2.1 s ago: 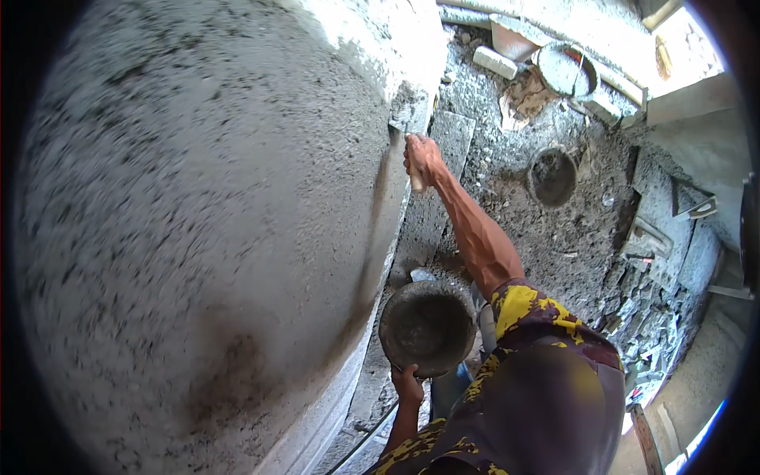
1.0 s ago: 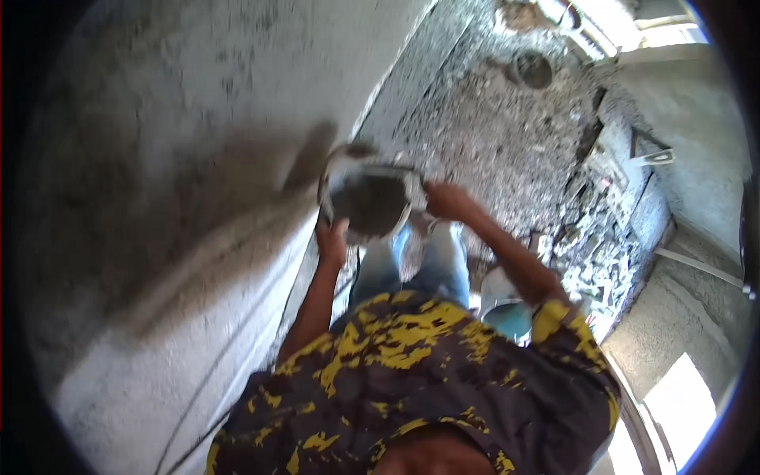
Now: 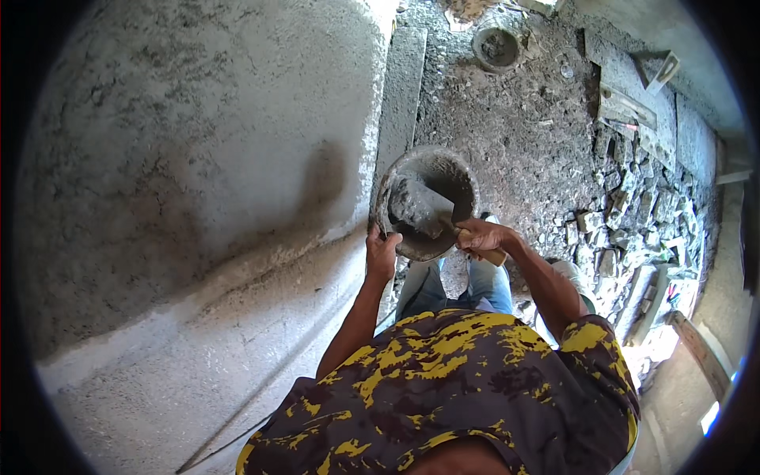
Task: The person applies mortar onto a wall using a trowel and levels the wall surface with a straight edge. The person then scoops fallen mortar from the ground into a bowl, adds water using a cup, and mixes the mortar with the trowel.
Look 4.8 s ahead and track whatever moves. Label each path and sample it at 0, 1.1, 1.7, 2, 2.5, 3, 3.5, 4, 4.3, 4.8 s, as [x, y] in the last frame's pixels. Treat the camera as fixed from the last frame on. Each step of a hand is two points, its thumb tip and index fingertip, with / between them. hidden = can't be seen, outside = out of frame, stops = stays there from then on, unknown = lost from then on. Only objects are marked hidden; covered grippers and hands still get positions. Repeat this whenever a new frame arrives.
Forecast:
trowel with wooden handle: [442, 218] [366, 204] [391, 134] [427, 109] [443, 191] [589, 189] [318, 193] [548, 217] [593, 275] [563, 280]
small mortar bucket: [425, 204] [363, 244] [402, 167] [412, 147] [448, 171] [384, 216] [355, 260] [390, 215] [415, 147] [441, 7]
left hand: [399, 238]/[395, 213] [341, 253]/[334, 243] [371, 197]/[366, 181] [391, 198]/[378, 177] [421, 209]/[416, 179] [366, 232]/[359, 221] [343, 266]/[336, 261] [361, 243]/[350, 227] [380, 171]/[371, 160] [445, 24]/[434, 27]
right hand: [458, 245]/[456, 243] [358, 219]/[368, 208] [418, 151]/[416, 140] [445, 139]/[453, 139] [469, 202]/[464, 219] [575, 206]/[570, 204] [317, 200]/[327, 198] [517, 224]/[522, 225] [582, 280]/[582, 287] [548, 260]/[547, 260]

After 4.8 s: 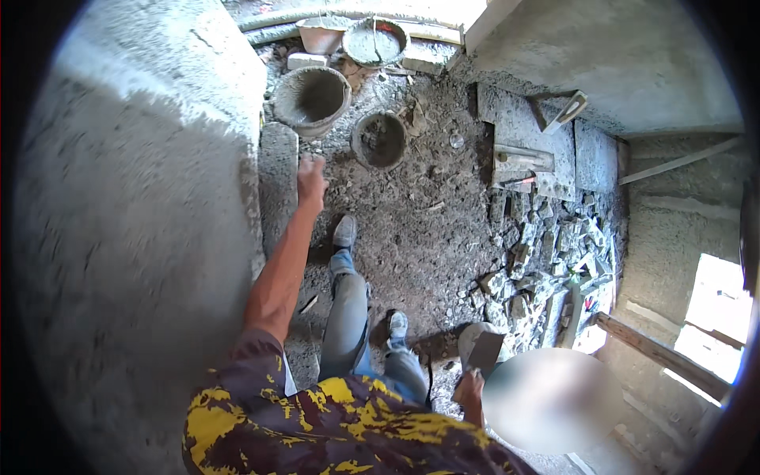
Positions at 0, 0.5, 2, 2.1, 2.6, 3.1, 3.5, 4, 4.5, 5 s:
trowel with wooden handle: [479, 362] [409, 426] [421, 316] [421, 316] [421, 316] [421, 316] [421, 316] [421, 316] [421, 316] [433, 321]
small mortar bucket: [311, 100] [295, 97] stops
small mortar bucket: [379, 140] [379, 140] [426, 302] stops
small plastic cup: hidden hidden hidden hidden [467, 359] [479, 386] [448, 338] [465, 351] [487, 368] hidden
left hand: [319, 160]/[305, 156] [379, 113]/[371, 97] [431, 288]/[422, 291] [433, 281]/[425, 283] [395, 308]/[389, 300] [379, 349]/[379, 340] [363, 337]/[363, 328] [353, 344]/[351, 336] [370, 376]/[366, 366] [373, 372]/[370, 363]
right hand: [461, 375]/[460, 375] [399, 422]/[401, 426] [474, 374]/[474, 374] [466, 366]/[471, 363] [462, 364]/[464, 363] [473, 394]/[478, 392] [445, 349]/[449, 346] [464, 363]/[468, 362] [491, 366]/[493, 365] [424, 327]/[428, 325]

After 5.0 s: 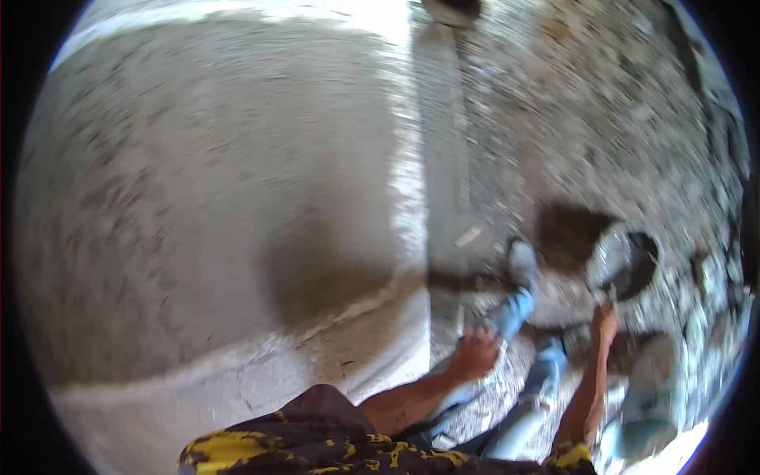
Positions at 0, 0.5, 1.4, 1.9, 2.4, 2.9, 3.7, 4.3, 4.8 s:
trowel with wooden handle: [609, 296] [610, 278] [590, 264] [630, 272] [584, 274] [596, 253] [648, 258] [660, 244] [634, 264]
left hand: [486, 349]/[488, 333] [477, 340]/[478, 323] [474, 332]/[475, 315] [474, 332]/[474, 314] [472, 330]/[473, 311] [474, 331]/[475, 312] [474, 335]/[476, 316] stops
right hand: [594, 302]/[601, 300] [603, 286]/[608, 279] [584, 273]/[587, 269] [625, 299]/[631, 291] [583, 287]/[581, 290] [603, 266]/[597, 259] [633, 281]/[639, 275] [661, 275]/[663, 262] [630, 291]/[635, 280]

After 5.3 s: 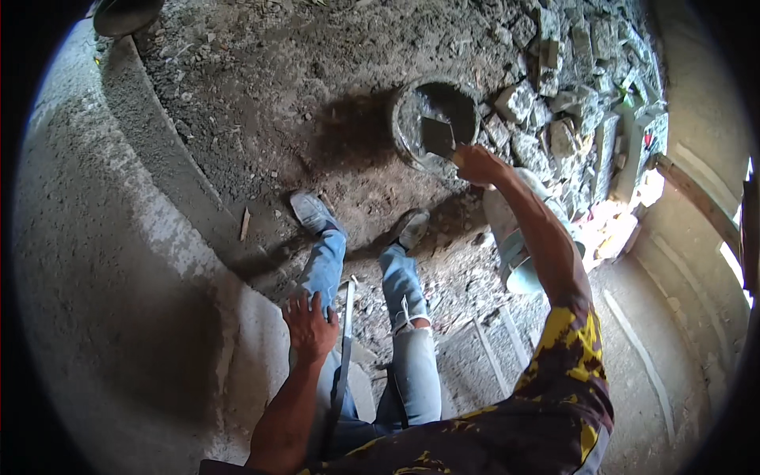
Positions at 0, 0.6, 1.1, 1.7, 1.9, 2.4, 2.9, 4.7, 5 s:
trowel with wooden handle: [446, 144] [514, 107] [501, 114] [478, 135] [441, 135] [430, 133] [459, 126] [447, 149] [474, 140]
left hand: [335, 307]/[321, 291] [349, 307]/[333, 288] [346, 309]/[327, 290] [341, 307]/[325, 288] [340, 308]/[323, 289] [334, 310]/[318, 293] [334, 307]/[322, 290] [343, 296]/[331, 277] [539, 169]/[552, 152]
right hand: [467, 163]/[467, 153] [513, 133]/[513, 121] [503, 137]/[505, 130] [492, 149]/[493, 142] [473, 148]/[476, 145] [436, 146]/[440, 145] [460, 149]/[464, 149] [462, 163]/[463, 169] [480, 203]/[484, 200]

